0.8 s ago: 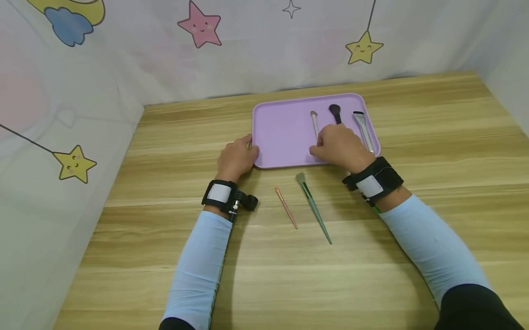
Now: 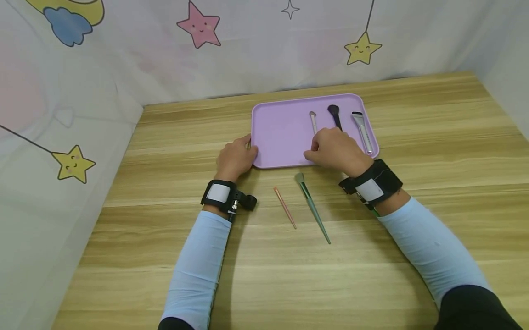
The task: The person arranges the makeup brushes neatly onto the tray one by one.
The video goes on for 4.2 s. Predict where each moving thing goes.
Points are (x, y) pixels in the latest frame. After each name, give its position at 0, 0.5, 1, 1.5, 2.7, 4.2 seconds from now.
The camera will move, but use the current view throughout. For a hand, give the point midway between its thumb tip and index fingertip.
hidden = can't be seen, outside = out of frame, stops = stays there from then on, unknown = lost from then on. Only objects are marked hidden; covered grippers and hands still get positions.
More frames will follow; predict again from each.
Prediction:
right hand: (306, 156) (305, 162) (305, 167) (302, 171) (303, 181) (307, 199)

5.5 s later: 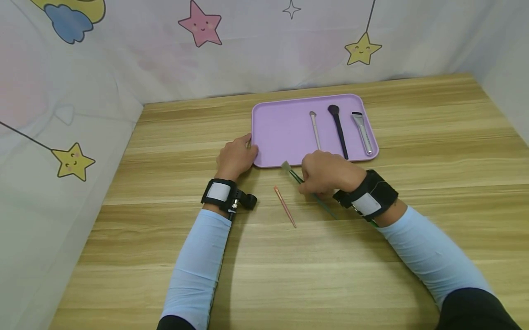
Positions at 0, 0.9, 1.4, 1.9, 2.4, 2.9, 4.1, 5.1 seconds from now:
green makeup brush: (310, 190) (303, 176) (301, 171) (301, 168) (301, 164) (299, 159) (297, 141) (294, 136)
right hand: (305, 191) (296, 174) (294, 168) (294, 165) (294, 160) (294, 155) (295, 138) (292, 135)

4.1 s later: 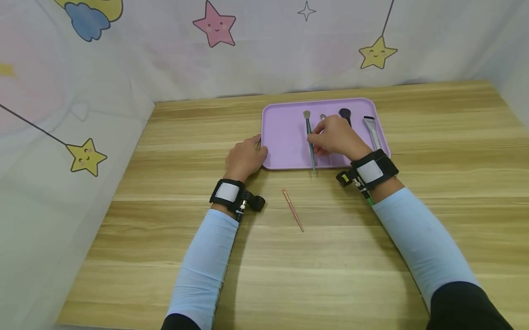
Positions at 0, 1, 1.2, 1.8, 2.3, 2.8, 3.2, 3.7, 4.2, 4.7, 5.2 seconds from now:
green makeup brush: (311, 143) (305, 137) (306, 137) (300, 138) (301, 139) (309, 135) stops
right hand: (306, 140) (303, 137) (303, 137) (301, 148) (303, 150) (299, 151) (292, 157) (290, 165) (290, 173) (290, 182) (290, 187)

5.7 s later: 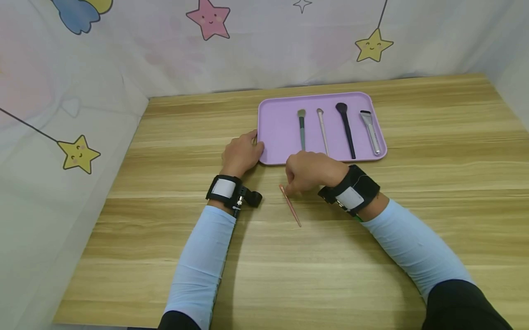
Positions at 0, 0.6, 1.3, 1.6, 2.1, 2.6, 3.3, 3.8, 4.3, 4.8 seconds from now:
small rose-gold makeup brush: (291, 205) (295, 203) (291, 188) (284, 176) (283, 166) (284, 159) (282, 151) (282, 148) stops
right hand: (286, 192) (287, 198) (287, 186) (278, 177) (276, 164) (275, 155) (277, 152) (276, 149) (274, 147) (275, 145)

